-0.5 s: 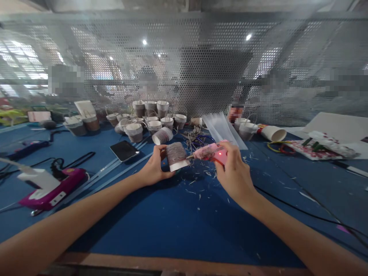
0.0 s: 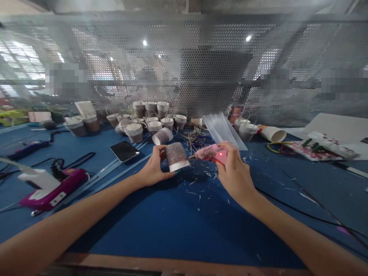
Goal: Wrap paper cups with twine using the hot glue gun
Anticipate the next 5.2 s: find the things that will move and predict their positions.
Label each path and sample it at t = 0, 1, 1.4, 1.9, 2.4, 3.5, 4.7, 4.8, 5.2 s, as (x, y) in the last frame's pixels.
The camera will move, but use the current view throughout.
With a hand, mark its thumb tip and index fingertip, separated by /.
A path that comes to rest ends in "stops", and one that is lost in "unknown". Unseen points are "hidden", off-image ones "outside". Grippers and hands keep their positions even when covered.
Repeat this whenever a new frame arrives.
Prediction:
twine-wrapped paper cup: (177, 156) (178, 156) (178, 158) (178, 157) (177, 156) (172, 153) (168, 146) stops
pink hot glue gun: (214, 153) (255, 170) stops
loose twine strand: (197, 142) (197, 142) (197, 142) (197, 149) (197, 150) (195, 154) (202, 159) (202, 159) (198, 164)
left hand: (175, 172)/(168, 150) (175, 172)/(168, 148) (175, 173)/(169, 151) (174, 172)/(167, 151) (174, 174)/(168, 147) (171, 173)/(163, 143) (170, 164)/(159, 141) stops
right hand: (221, 161)/(219, 146) (216, 167)/(212, 165) (208, 191)/(200, 178) (215, 178)/(210, 166) (214, 173)/(212, 164) (204, 177)/(202, 162) (213, 172)/(216, 150) (210, 173)/(216, 150) (196, 192)/(202, 150)

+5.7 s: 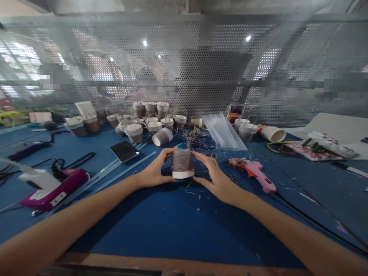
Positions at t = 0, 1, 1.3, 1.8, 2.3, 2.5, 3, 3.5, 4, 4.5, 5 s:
twine-wrapped paper cup: (182, 164) (178, 157) (177, 157) (178, 159) (163, 143) (175, 162) (177, 157) stops
pink hot glue gun: (254, 169) (249, 165) (241, 160) (222, 148) (237, 144) (223, 148) (216, 154) (214, 155) (213, 155) (216, 153) (237, 153)
left hand: (175, 180)/(178, 151) (174, 172)/(174, 146) (174, 171)/(172, 146) (175, 174)/(173, 150) (165, 155)/(153, 139) (170, 174)/(172, 150) (176, 172)/(172, 149) (176, 172)/(172, 149) (174, 172)/(171, 149) (174, 172)/(169, 149) (172, 173)/(167, 147)
right hand: (197, 176)/(193, 152) (234, 169)/(257, 159) (235, 165)/(247, 154) (219, 158)/(235, 137) (232, 151)/(249, 132) (218, 157)/(234, 141) (209, 165)/(226, 146) (213, 166)/(222, 146) (216, 165)/(221, 143) (219, 164)/(223, 143) (231, 159)/(246, 146)

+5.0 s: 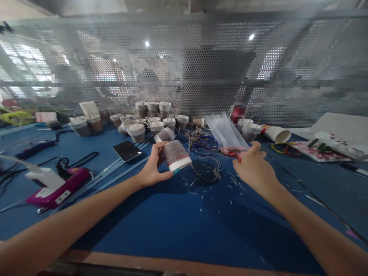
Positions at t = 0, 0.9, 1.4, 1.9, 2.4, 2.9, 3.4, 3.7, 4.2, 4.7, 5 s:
twine-wrapped paper cup: (177, 156) (180, 159) (178, 157) (182, 158) (182, 159) (180, 157) (175, 152) (159, 137) (169, 144) (178, 154) (177, 155)
pink hot glue gun: (240, 153) (262, 171) (262, 171) (262, 171) (262, 171) (262, 171) (262, 171) (262, 171) (262, 171) (259, 169) (258, 169)
loose twine strand: (206, 167) (200, 167) (205, 166) (202, 167) (201, 167) (203, 165) (199, 162) (197, 159) (210, 163) (208, 167) (208, 167)
left hand: (174, 173)/(169, 147) (175, 179)/(172, 153) (173, 177)/(169, 150) (176, 177)/(172, 142) (177, 176)/(176, 146) (175, 175)/(172, 148) (173, 170)/(164, 142) (166, 153)/(146, 134) (169, 160)/(159, 137) (171, 169)/(174, 143) (172, 169)/(172, 144)
right hand: (234, 159)/(249, 146) (214, 191)/(204, 172) (217, 168)/(219, 161) (208, 185)/(199, 171) (214, 177)/(209, 172) (212, 171)/(212, 160) (204, 176)/(204, 163) (207, 173)/(207, 165) (222, 164)/(227, 155) (235, 155)/(255, 150) (240, 167)/(260, 157)

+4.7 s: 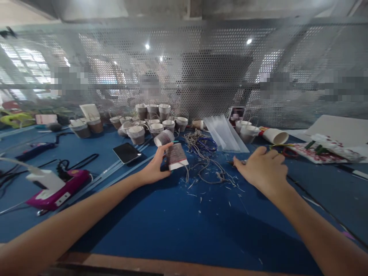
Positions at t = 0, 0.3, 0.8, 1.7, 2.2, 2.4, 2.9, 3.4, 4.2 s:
pink hot glue gun: (256, 171) (256, 170) (244, 150) (216, 154) (214, 155) (214, 155) (214, 156) (216, 154) (242, 153)
left hand: (170, 171)/(173, 145) (171, 171)/(171, 146) (174, 170)/(171, 146) (178, 176)/(175, 149) stops
right hand: (233, 157)/(253, 152) (238, 169)/(258, 159) (236, 154)/(250, 143) (215, 163)/(227, 143) (216, 164)/(222, 145) (216, 164)/(222, 145) (218, 163)/(221, 146) (223, 161)/(222, 146) (241, 159)/(253, 147)

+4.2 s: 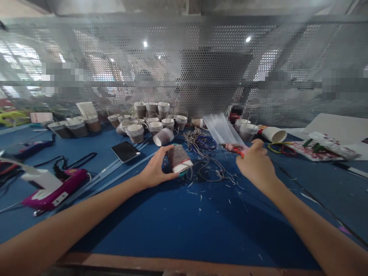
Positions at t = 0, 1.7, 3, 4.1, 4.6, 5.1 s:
pink hot glue gun: (241, 151) (256, 166) stops
loose twine strand: (208, 166) (207, 164) (205, 165) (200, 166) (197, 169) (197, 169)
right hand: (240, 157)/(253, 145) (222, 151)/(223, 162) (222, 162)/(221, 159) (209, 169)/(211, 169) (196, 177)/(205, 163) (204, 166)/(198, 168)

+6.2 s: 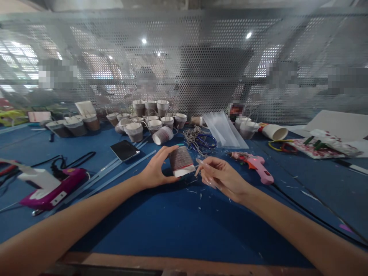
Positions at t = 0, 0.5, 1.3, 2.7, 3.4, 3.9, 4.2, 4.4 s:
twine-wrapped paper cup: (182, 162) (182, 163) (184, 164) (178, 157) (176, 153) stops
pink hot glue gun: (256, 164) (256, 164) (256, 164) (256, 164) (256, 164) (253, 160) (249, 158) hidden
loose twine strand: (198, 166) (199, 163) (199, 163) (201, 163) (207, 167) stops
left hand: (179, 177)/(179, 147) (179, 178)/(180, 149) (178, 182)/(177, 151) (178, 173)/(173, 145) (173, 167)/(173, 141) stops
right hand: (202, 164)/(200, 171) (204, 158)/(206, 166) (197, 162)/(203, 172) (202, 160)/(205, 169) (224, 160)/(230, 155) (245, 159)/(259, 148) (238, 157)/(255, 147) unknown

